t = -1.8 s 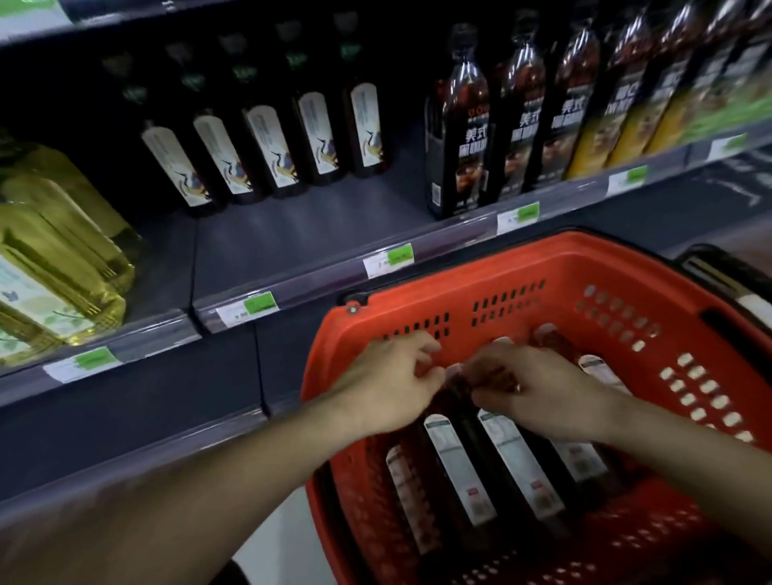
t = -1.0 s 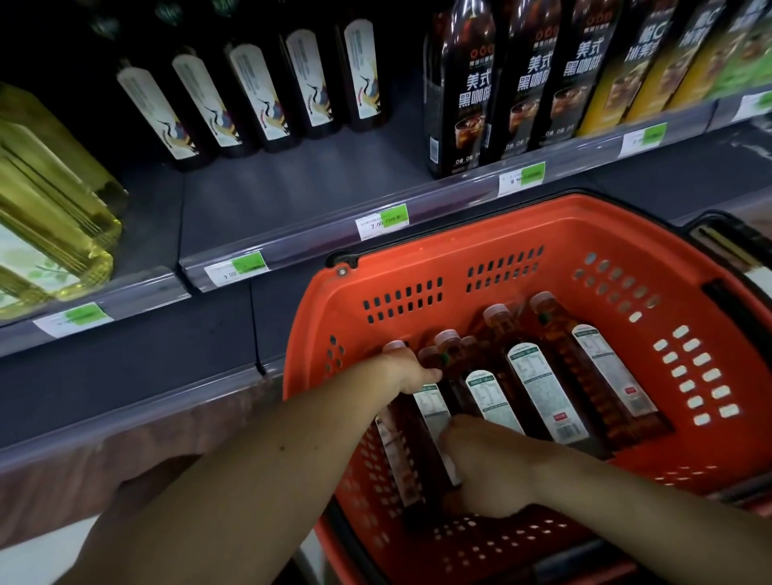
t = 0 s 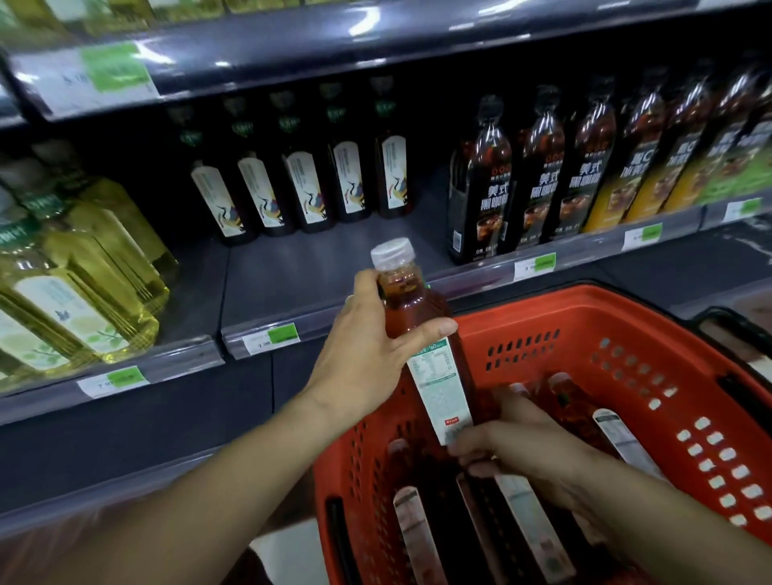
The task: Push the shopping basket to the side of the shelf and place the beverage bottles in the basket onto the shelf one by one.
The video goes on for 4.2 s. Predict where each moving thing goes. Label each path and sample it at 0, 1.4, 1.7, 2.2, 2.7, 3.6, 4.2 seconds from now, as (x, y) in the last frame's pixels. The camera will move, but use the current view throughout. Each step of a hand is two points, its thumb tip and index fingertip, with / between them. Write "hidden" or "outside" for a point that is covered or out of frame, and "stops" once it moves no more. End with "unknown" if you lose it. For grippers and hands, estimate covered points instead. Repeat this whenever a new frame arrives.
dark tea bottle with white label: (426, 352) (392, 169) (391, 168) (388, 174) (388, 180) (397, 177) (394, 165)
dark tea bottle with white label: (523, 513) (523, 513) (523, 513) (523, 513) (523, 513) (404, 272) hidden
left hand: (457, 323)/(410, 289) (415, 156)/(383, 141) (414, 158)/(374, 137) (400, 212)/(375, 178) (392, 230)/(374, 199) (393, 240)/(379, 194) (389, 215)/(374, 187)
right hand: (452, 454)/(450, 417) (375, 227)/(405, 220) (372, 225)/(406, 198) (382, 235)/(407, 205) (385, 256)/(407, 202) (399, 234)/(412, 188) (398, 216)/(400, 180)

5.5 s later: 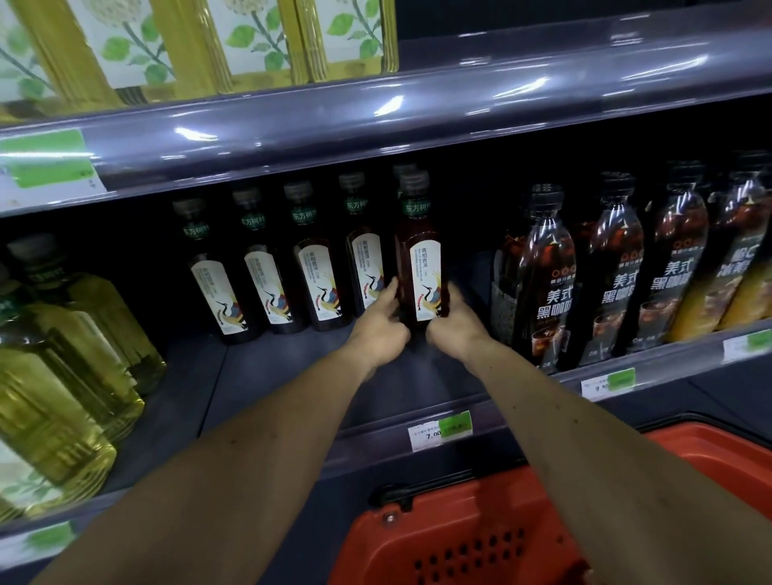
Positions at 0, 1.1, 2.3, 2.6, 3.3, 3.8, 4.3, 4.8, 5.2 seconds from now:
dark tea bottle with white label: hidden hidden hidden outside (440, 423) (358, 296) (364, 284) stops
left hand: (400, 340)/(392, 279) outside outside outside (440, 407)/(396, 358) (366, 271)/(331, 257) (379, 264)/(350, 243) (391, 275)/(344, 236) (393, 297)/(351, 238)
right hand: (432, 326)/(438, 279) outside outside outside (504, 567)/(523, 478) (391, 394)/(412, 350) (373, 372)/(381, 329) (368, 374)/(380, 334) (355, 360)/(389, 309)

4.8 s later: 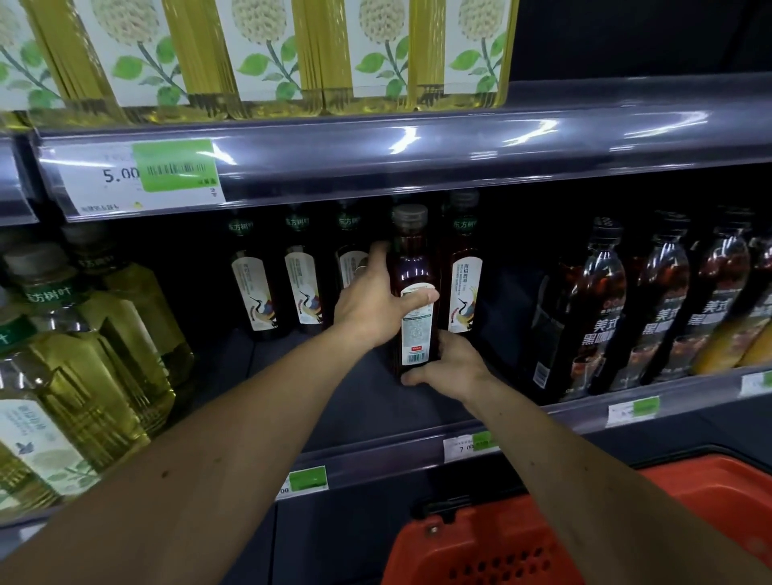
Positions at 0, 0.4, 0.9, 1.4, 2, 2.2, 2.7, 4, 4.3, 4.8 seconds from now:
dark tea bottle with white label: (414, 296) (414, 298) (416, 302) (421, 300) (422, 301) (426, 298) (418, 284) (409, 268) stops
left hand: (437, 289)/(389, 246) (438, 311)/(395, 248) (442, 333)/(402, 306) (412, 332)/(394, 288) (445, 338)/(400, 311) (431, 339)/(399, 308) (414, 319)/(389, 290) (399, 314)/(391, 290) (383, 300)/(378, 275) (404, 340)/(384, 302)
right hand: (403, 383)/(413, 343) (393, 369)/(425, 321) (435, 391)/(440, 346) (425, 389)/(437, 338) (438, 382)/(447, 324) (421, 370)/(441, 321) (416, 347)/(443, 302) (406, 349)/(425, 298) (410, 335)/(416, 299) (406, 359)/(420, 309)

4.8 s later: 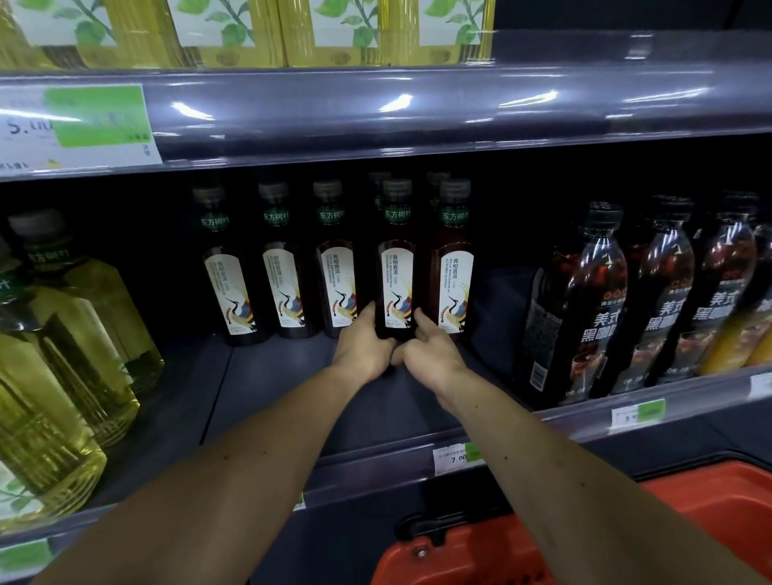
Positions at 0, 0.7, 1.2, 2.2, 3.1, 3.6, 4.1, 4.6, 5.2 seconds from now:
left hand: (392, 343)/(372, 303) (386, 356)/(382, 317) (361, 305)/(364, 282) (355, 181)/(352, 174) unknown
right hand: (394, 362)/(409, 309) (406, 363)/(412, 313) (407, 362)/(424, 319) (405, 360)/(427, 303) (378, 244)/(429, 192) (376, 250)/(425, 193) (378, 276)/(419, 209) (470, 386)/(467, 351) outside

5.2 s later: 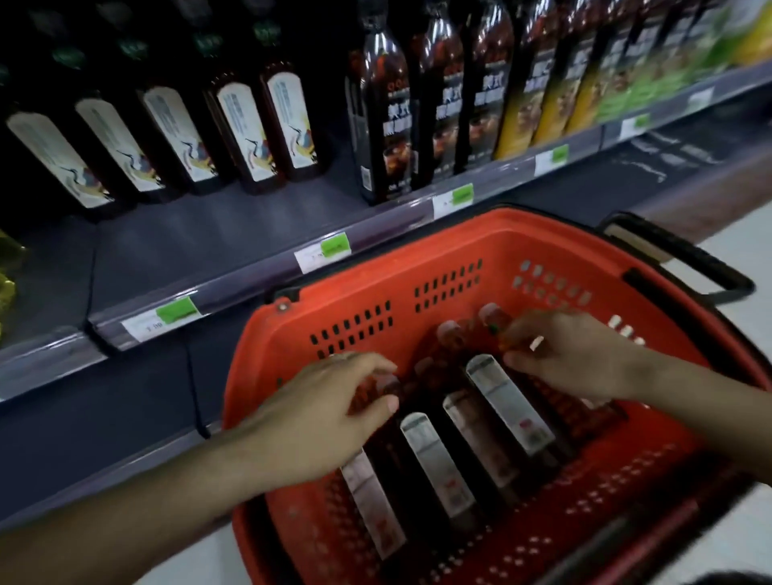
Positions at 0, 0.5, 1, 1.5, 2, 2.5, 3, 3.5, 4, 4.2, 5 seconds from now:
dark tea bottle with white label: (503, 400) (502, 398) (487, 393) (405, 321) (201, 179) (146, 140) (172, 132) stops
left hand: (401, 399)/(401, 369) (485, 335)/(449, 347) (485, 340)/(454, 352) (398, 253)/(361, 264) (206, 151)/(170, 139) (158, 124)/(122, 98) (187, 129)/(152, 85) (199, 142)/(133, 97) (219, 163)/(149, 147) (211, 176)/(157, 155) (235, 171)/(156, 141)
right hand: (504, 359)/(505, 346) (547, 435)/(554, 431) (523, 438)/(517, 421) (444, 378)/(434, 336) (256, 270)/(272, 224) (195, 230)/(201, 179) (200, 210)/(210, 157) (213, 216)/(210, 175) (225, 225)/(220, 166) (222, 225)/(226, 165) (219, 224)/(211, 164)

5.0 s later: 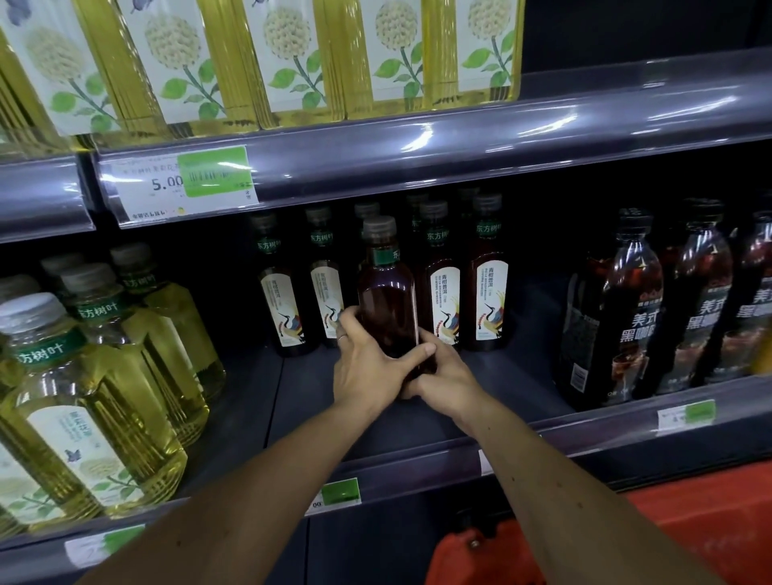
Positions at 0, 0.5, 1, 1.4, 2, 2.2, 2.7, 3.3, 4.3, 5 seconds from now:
left hand: (433, 347)/(369, 309) (402, 351)/(381, 312) (390, 339)/(367, 306) (385, 336)/(370, 312) (392, 366)/(360, 309) (396, 378)/(365, 308) (393, 383)/(368, 310) (383, 378)/(366, 307) (404, 402)/(405, 346) outside
right hand: (401, 395)/(403, 330) (402, 388)/(416, 331) (400, 385)/(413, 339) (398, 391)/(417, 328) (396, 384)/(414, 321) (400, 388)/(412, 319) (401, 390)/(410, 318) (399, 381)/(410, 314) (478, 386)/(463, 358) outside

